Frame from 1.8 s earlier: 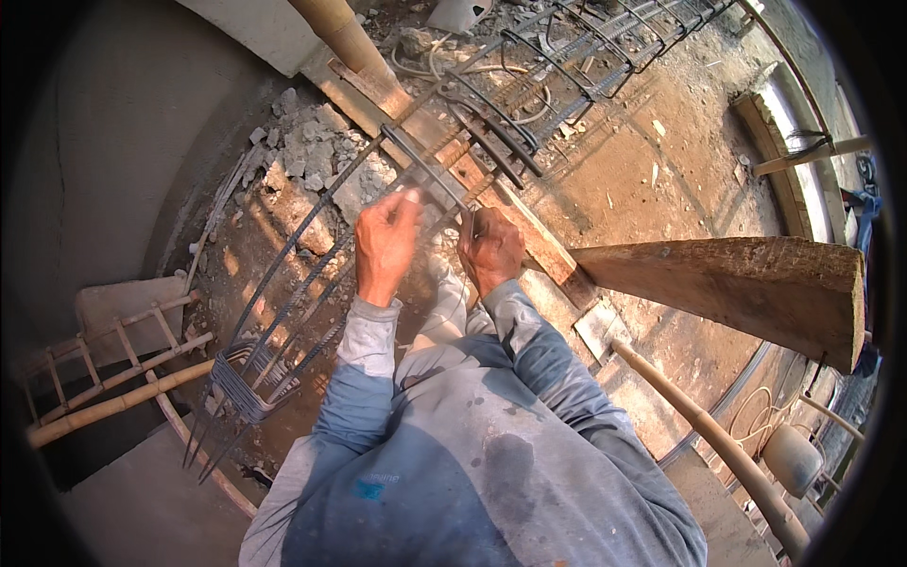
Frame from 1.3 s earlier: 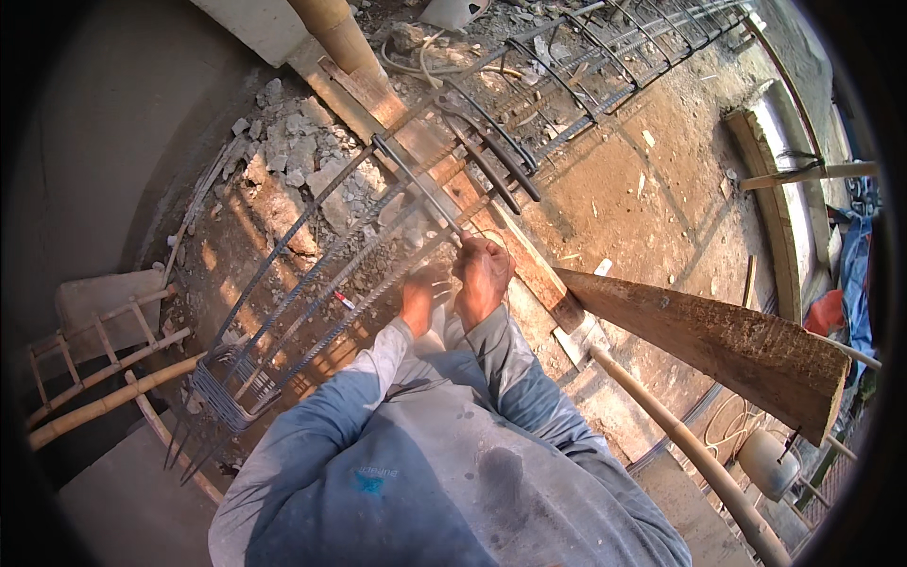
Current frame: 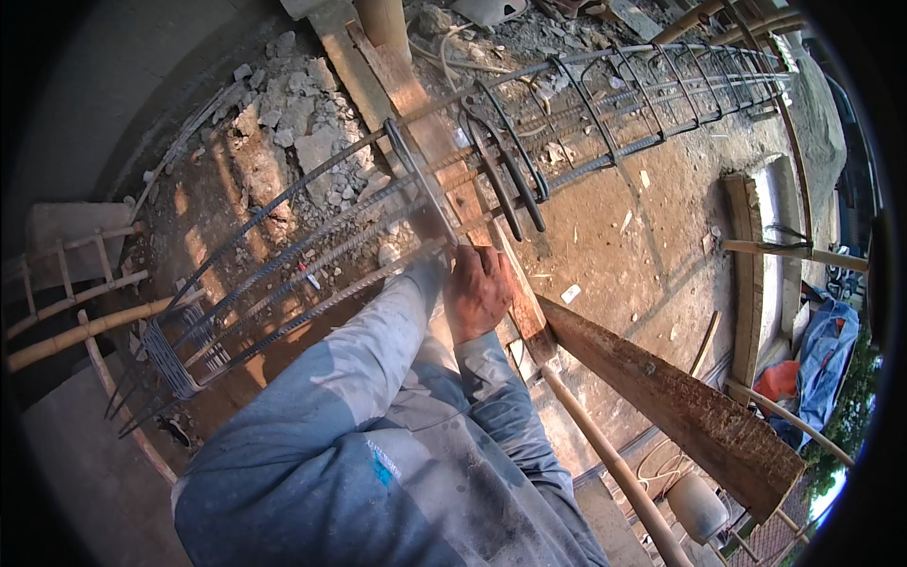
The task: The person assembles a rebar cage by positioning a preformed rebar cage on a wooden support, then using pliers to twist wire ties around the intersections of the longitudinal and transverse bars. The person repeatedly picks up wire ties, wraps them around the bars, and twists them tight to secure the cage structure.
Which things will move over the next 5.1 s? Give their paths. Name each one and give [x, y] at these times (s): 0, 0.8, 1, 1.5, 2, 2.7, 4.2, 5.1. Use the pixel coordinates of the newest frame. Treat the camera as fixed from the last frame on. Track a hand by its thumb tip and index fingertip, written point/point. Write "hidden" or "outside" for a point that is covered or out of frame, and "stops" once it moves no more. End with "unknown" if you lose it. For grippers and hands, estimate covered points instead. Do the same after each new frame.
long-handled steel pliers: [503, 170] [503, 170] [503, 170] [503, 170] [516, 149] [507, 277] stops
thin tie wire: hidden [483, 307] [496, 323] hidden hidden hidden [511, 317] [472, 306]
left hand: [438, 239]/[449, 238] [443, 223]/[454, 221] [442, 222]/[454, 220] [442, 221]/[453, 218] [432, 191]/[441, 184] [440, 187]/[449, 185] [443, 184]/[451, 183] [468, 267]/[476, 262]
right hand: [458, 255]/[461, 251] [502, 369]/[497, 350] [539, 406]/[529, 408] [502, 293]/[508, 267] [517, 195]/[527, 164] [541, 326]/[545, 283] [515, 332]/[524, 328] [524, 326]/[526, 304]

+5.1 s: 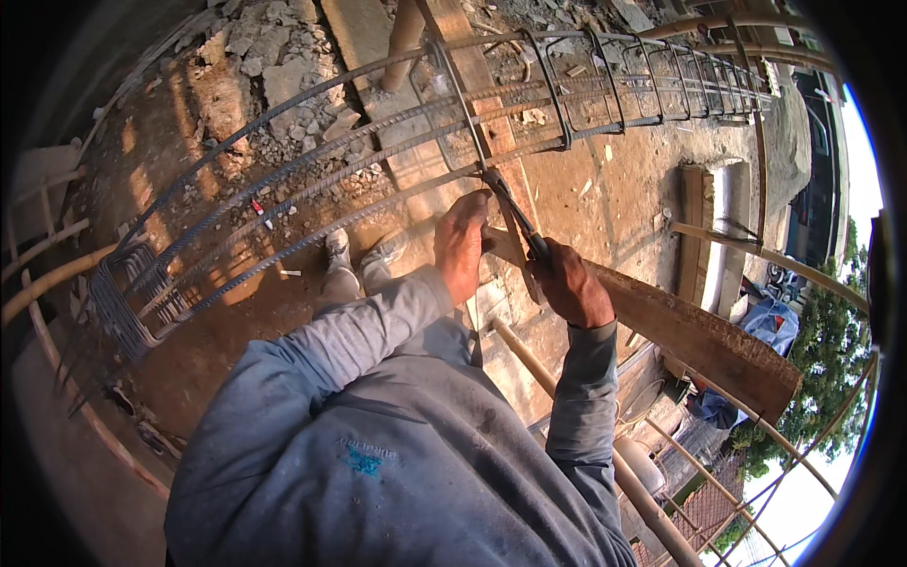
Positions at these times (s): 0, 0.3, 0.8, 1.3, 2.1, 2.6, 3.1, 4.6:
long-handled steel pliers: [517, 217] [509, 226] [490, 266] [504, 205] [527, 238] [520, 224] [508, 231] [467, 222]
thin tie wire: [482, 241] [458, 280] hidden hidden hidden hidden hidden [438, 256]
left hand: [484, 201]/[487, 199] [473, 179]/[477, 185] [514, 181]/[519, 193] [511, 212]/[516, 196] [517, 213]/[517, 225] [519, 221]/[520, 227] [525, 226]/[526, 231] [424, 136]/[421, 132]
right hand: [533, 265]/[534, 244] [508, 280]/[502, 265] [473, 268]/[480, 256] [452, 314]/[450, 292] [545, 290]/[566, 250] [537, 252]/[567, 213] [514, 263]/[542, 225] [461, 248]/[475, 226]

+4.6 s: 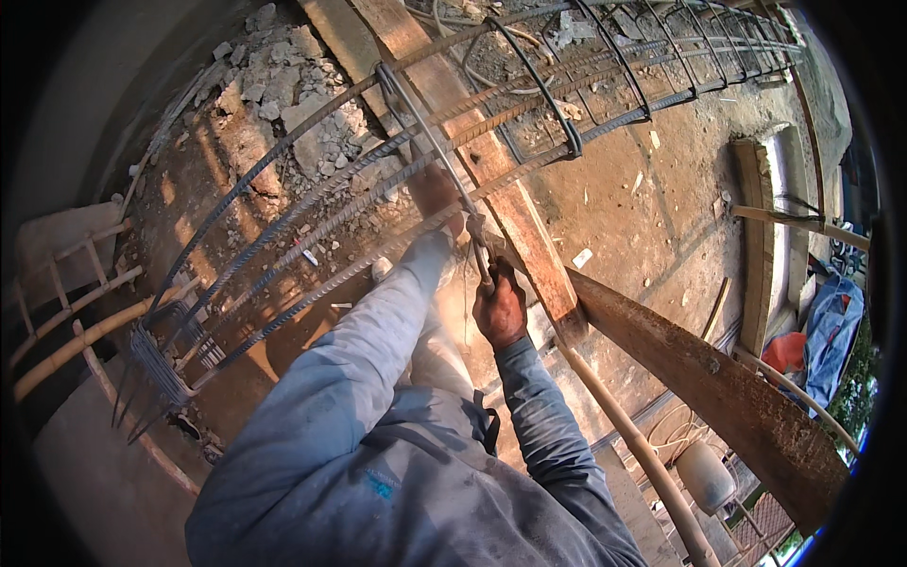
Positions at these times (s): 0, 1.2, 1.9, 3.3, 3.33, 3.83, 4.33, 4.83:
long-handled steel pliers: [480, 258] [528, 308] [548, 249] [526, 259] [529, 258] [517, 271] [513, 275] [527, 285]
thin tie wire: [466, 291] [507, 254] [497, 209] [497, 227] [498, 226] [489, 241] [485, 254] [489, 317]
left hand: [431, 163]/[430, 157] [445, 165]/[435, 150] [502, 208]/[504, 219] [503, 243]/[512, 245] [502, 243]/[512, 243] [476, 210]/[501, 207] [477, 221]/[505, 226] [507, 227]/[524, 242]
right hand: [484, 283]/[497, 256] [536, 365]/[532, 325] [559, 308]/[558, 256] [519, 293]/[535, 299] [520, 292]/[536, 298] [505, 298]/[508, 304] [508, 316]/[504, 284] [533, 307]/[528, 283]

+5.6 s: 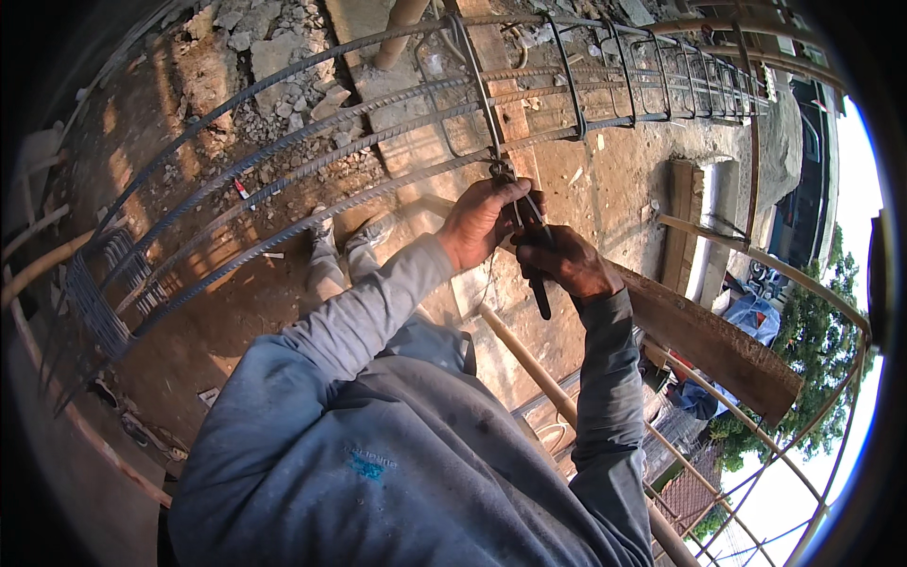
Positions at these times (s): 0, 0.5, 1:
long-handled steel pliers: [527, 231] [495, 227] [491, 231]
thin tie wire: [492, 262] [464, 266] [458, 276]
left hand: [524, 185]/[535, 189] [511, 193]/[517, 203] [523, 188]/[507, 216]
right hand: [526, 254]/[517, 244] [476, 249]/[478, 253] [471, 253]/[470, 251]

